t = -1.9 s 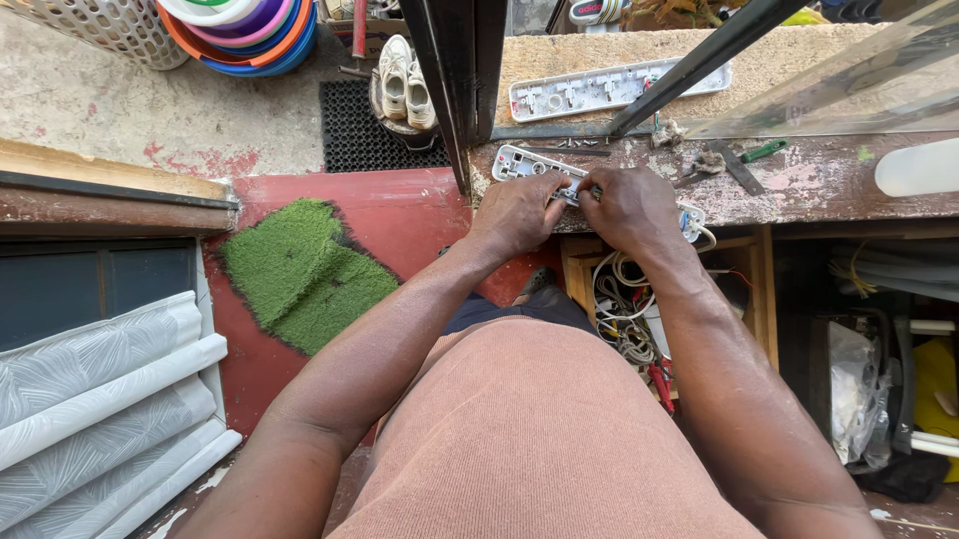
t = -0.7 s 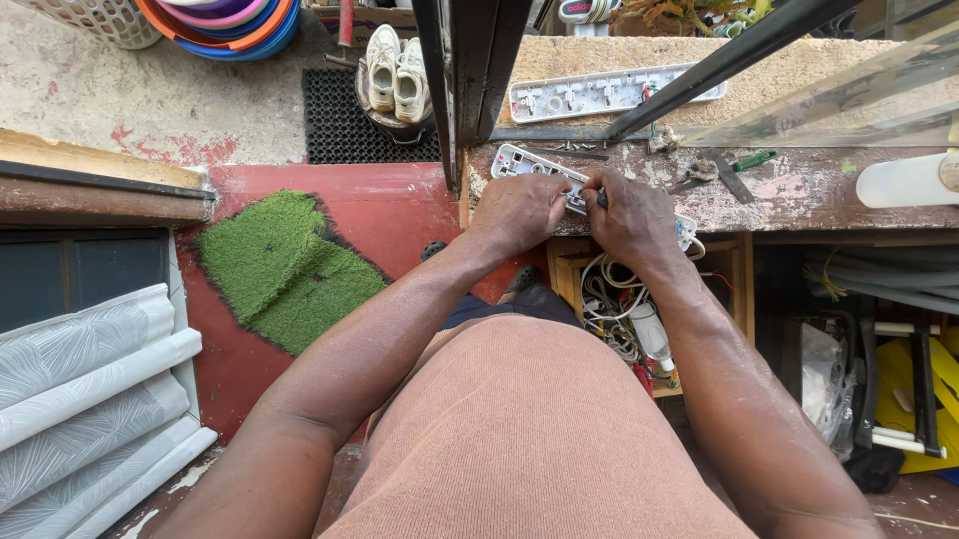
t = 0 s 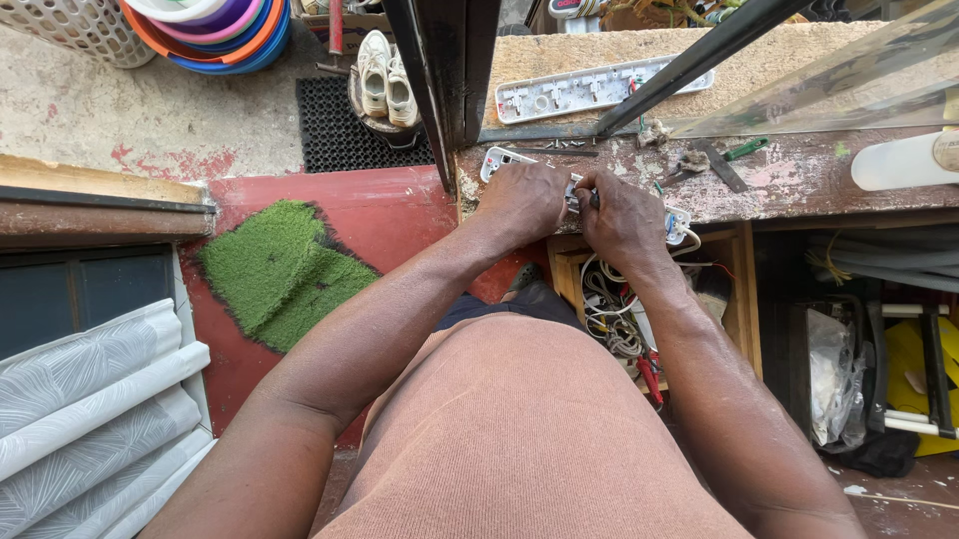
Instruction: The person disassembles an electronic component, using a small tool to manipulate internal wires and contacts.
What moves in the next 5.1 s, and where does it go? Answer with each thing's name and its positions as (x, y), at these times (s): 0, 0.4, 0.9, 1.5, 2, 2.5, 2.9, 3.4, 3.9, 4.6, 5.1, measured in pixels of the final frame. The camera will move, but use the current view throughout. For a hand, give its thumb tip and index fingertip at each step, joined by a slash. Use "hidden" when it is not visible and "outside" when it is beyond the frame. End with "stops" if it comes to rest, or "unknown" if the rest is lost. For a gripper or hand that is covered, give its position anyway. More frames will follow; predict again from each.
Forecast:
small dark-handled screwdriver: (592, 198) (603, 195) (629, 187) (581, 190) (579, 191) (580, 193) (604, 187) (628, 163) (618, 170) stops
right hand: (580, 194)/(585, 188) (587, 195)/(592, 189) (615, 186)/(617, 185) (577, 192)/(582, 182) (568, 189)/(571, 182) (566, 185)/(572, 184) (586, 183)/(587, 181) (624, 153)/(614, 163) (600, 167)/(601, 166) stops

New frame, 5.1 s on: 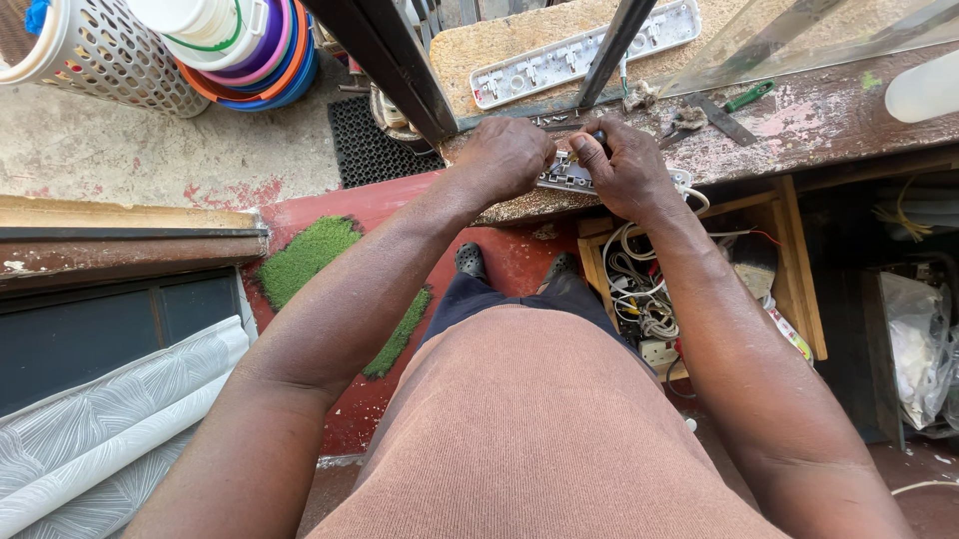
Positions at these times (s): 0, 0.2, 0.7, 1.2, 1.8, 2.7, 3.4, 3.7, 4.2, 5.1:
right hand: (573, 138)/(582, 141) (577, 140)/(585, 139) (587, 146)/(589, 138) (585, 157)/(585, 146) (583, 150)/(581, 144) (588, 146)/(582, 139) stops

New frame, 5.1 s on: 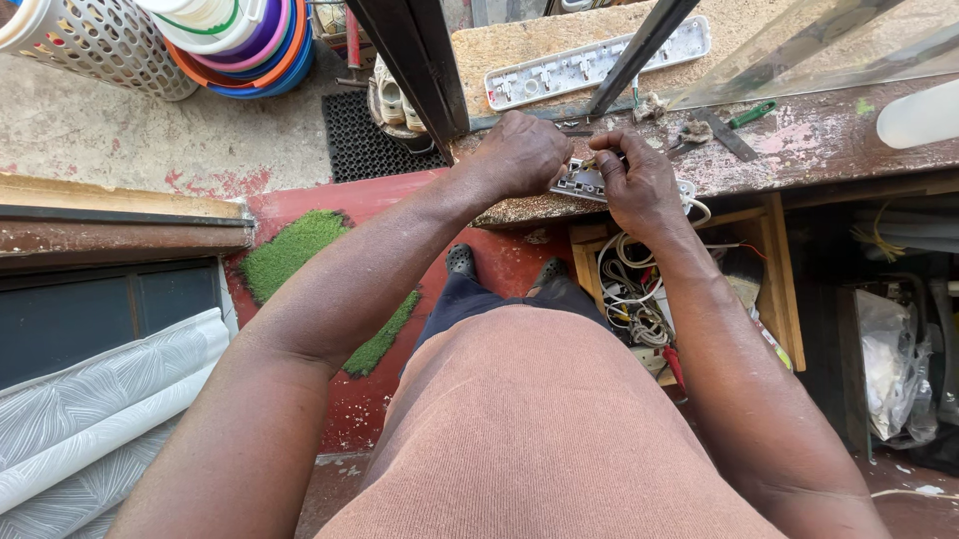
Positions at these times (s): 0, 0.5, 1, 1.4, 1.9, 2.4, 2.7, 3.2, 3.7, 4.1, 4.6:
right hand: (599, 153)/(595, 145) (601, 156)/(599, 156) (600, 155)/(600, 161) (603, 154)/(600, 164) (609, 147)/(599, 157) (604, 146)/(600, 159) (603, 142)/(599, 165) (602, 141)/(614, 169) stops

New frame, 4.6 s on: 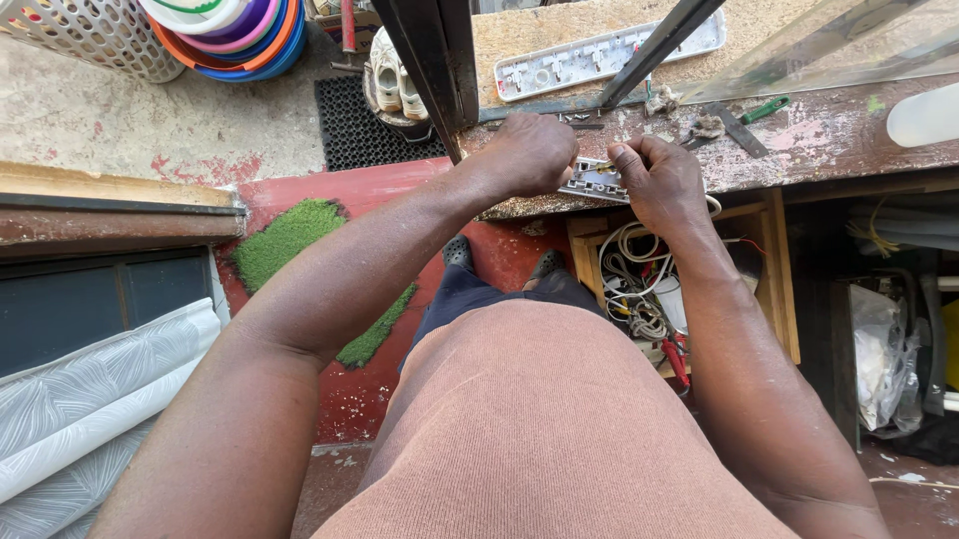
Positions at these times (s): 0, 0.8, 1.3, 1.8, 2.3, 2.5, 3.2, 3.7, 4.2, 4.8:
small dark-handled screwdriver: (611, 168) (633, 172) (609, 189) (601, 196) (601, 193) (598, 188) (597, 187) (606, 184) stops
left hand: (558, 170)/(549, 172) (554, 169)/(556, 171) (577, 157)/(555, 163) (578, 161)/(572, 160) (576, 162)/(574, 161) (585, 166)/(579, 165) (574, 156)/(572, 158) (549, 172)/(550, 176) (544, 170)/(547, 174) (546, 169)/(557, 165)
right hand: (612, 150)/(619, 162) (613, 175)/(621, 162) (593, 195)/(601, 174) (587, 200)/(598, 178) (588, 196)/(597, 178) (588, 195)/(596, 177) (584, 193)/(595, 175) (596, 187)/(602, 168) (592, 185)/(598, 167) (598, 190)/(600, 168)

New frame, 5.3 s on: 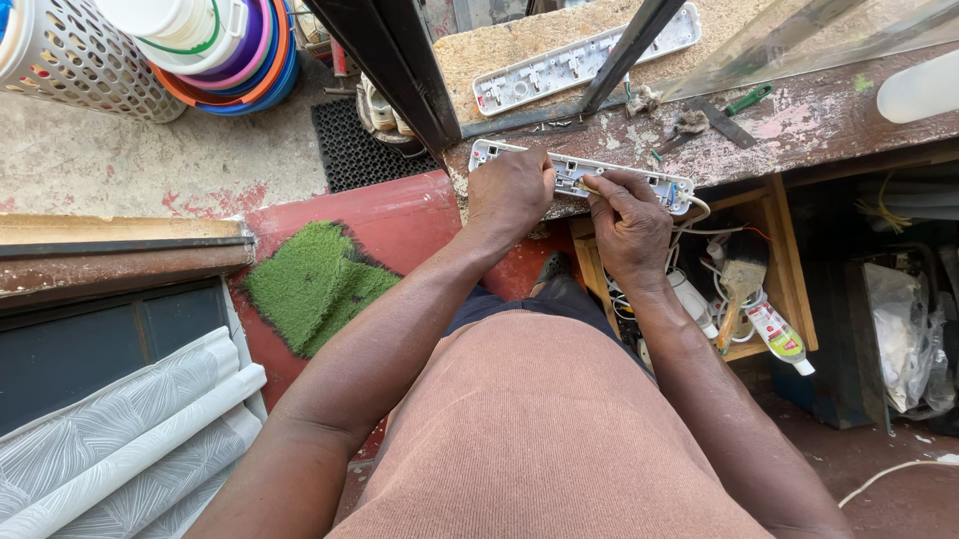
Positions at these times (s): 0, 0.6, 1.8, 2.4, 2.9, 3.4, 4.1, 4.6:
small dark-handled screwdriver: (596, 193) (597, 190) (607, 179) (581, 193) (592, 176) (581, 178) (577, 171) (585, 145)
left hand: (548, 168)/(543, 174) (552, 166)/(557, 169) (549, 172)/(550, 171) (555, 174)/(557, 185) (543, 192)/(542, 144) stops
right hand: (588, 196)/(586, 178) (590, 194)/(591, 174) (616, 199)/(614, 161) (565, 181)/(570, 169) (572, 178)/(581, 175) (578, 187)/(574, 172) (573, 184)/(570, 169) (576, 171)/(588, 145)

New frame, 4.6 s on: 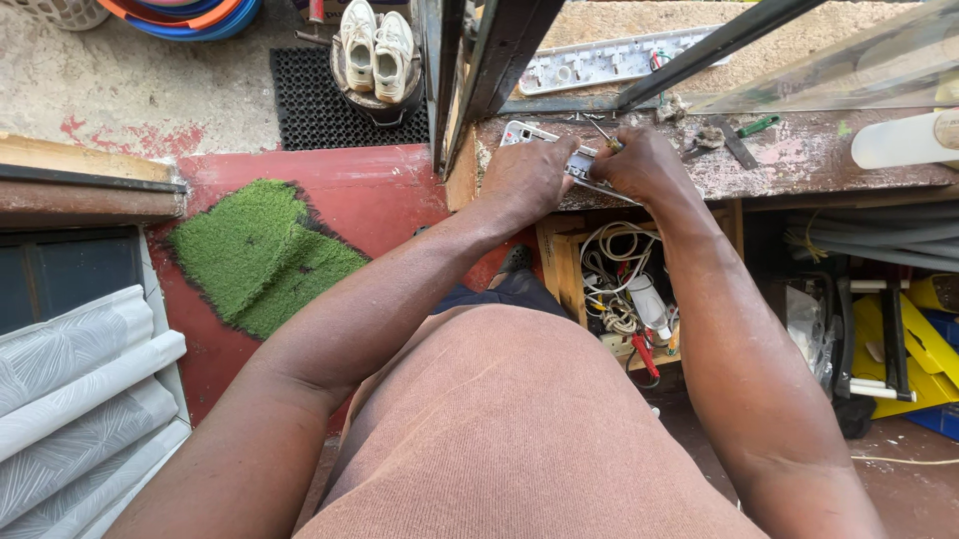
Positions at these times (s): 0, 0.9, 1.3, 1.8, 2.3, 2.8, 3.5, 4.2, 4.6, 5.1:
small dark-handled screwdriver: (610, 141) (592, 202) (624, 198) (649, 205) (658, 191) (638, 169) (615, 161) stops
left hand: (573, 182)/(573, 140) (570, 181)/(569, 138) (569, 182)/(575, 153) (575, 183)/(571, 160) (576, 184)/(573, 161) (571, 185)/(561, 168) (568, 186)/(568, 167) (570, 191)/(565, 167) (571, 191)/(565, 175) (570, 188)/(563, 167)
right hand: (599, 165)/(611, 142) (594, 197)/(580, 172) (609, 184)/(613, 174) (634, 185)/(638, 178) (640, 188)/(649, 184) (625, 169)/(638, 162) (622, 160)/(616, 152) (618, 148)/(616, 154) stops

